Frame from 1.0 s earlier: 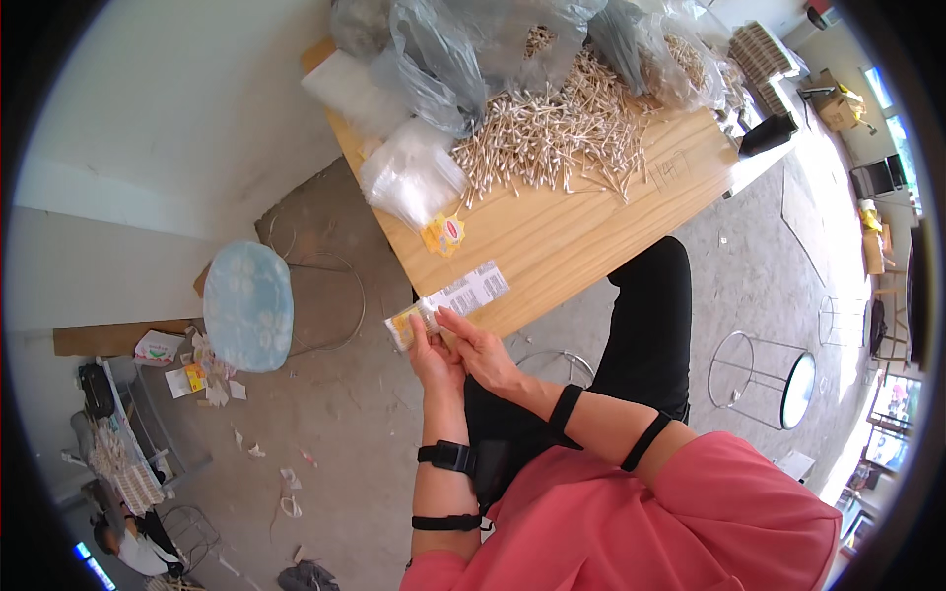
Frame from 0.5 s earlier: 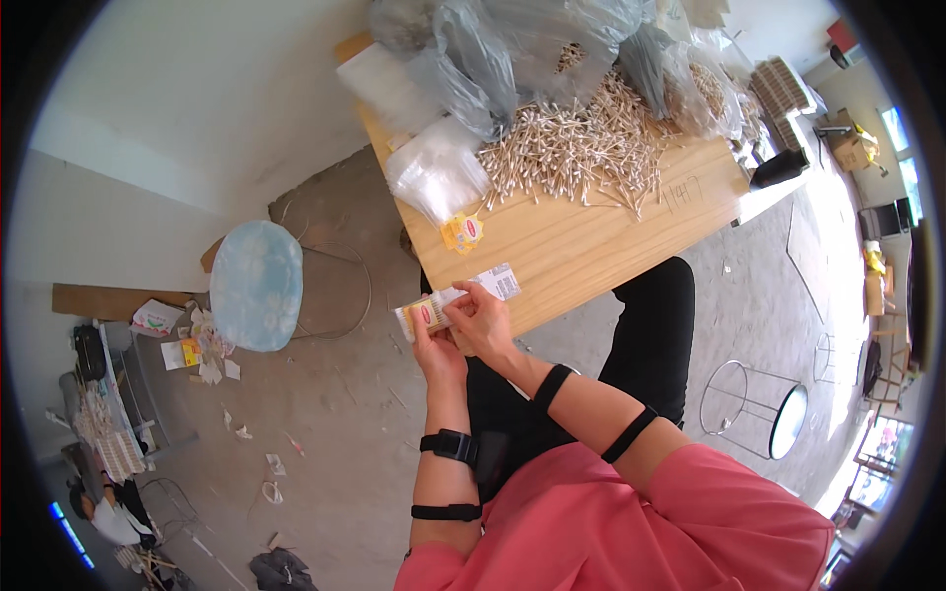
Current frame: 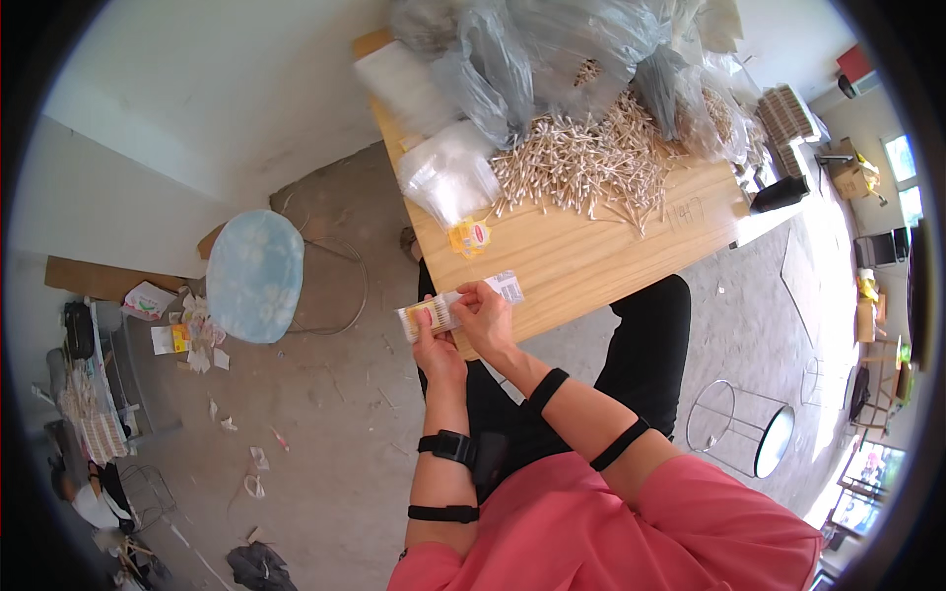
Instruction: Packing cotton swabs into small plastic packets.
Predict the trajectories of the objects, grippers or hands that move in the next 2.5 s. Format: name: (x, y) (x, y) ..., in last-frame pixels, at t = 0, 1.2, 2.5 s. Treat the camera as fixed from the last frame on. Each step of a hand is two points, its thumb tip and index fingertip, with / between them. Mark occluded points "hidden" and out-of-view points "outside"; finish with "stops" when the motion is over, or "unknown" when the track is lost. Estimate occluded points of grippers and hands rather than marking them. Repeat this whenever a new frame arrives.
small clear packet of cotton swabs with yellow label: (427, 316) (411, 375) (656, 370)
left hand: (414, 309)/(424, 296) (384, 379)/(386, 355) (687, 377)/(677, 340)

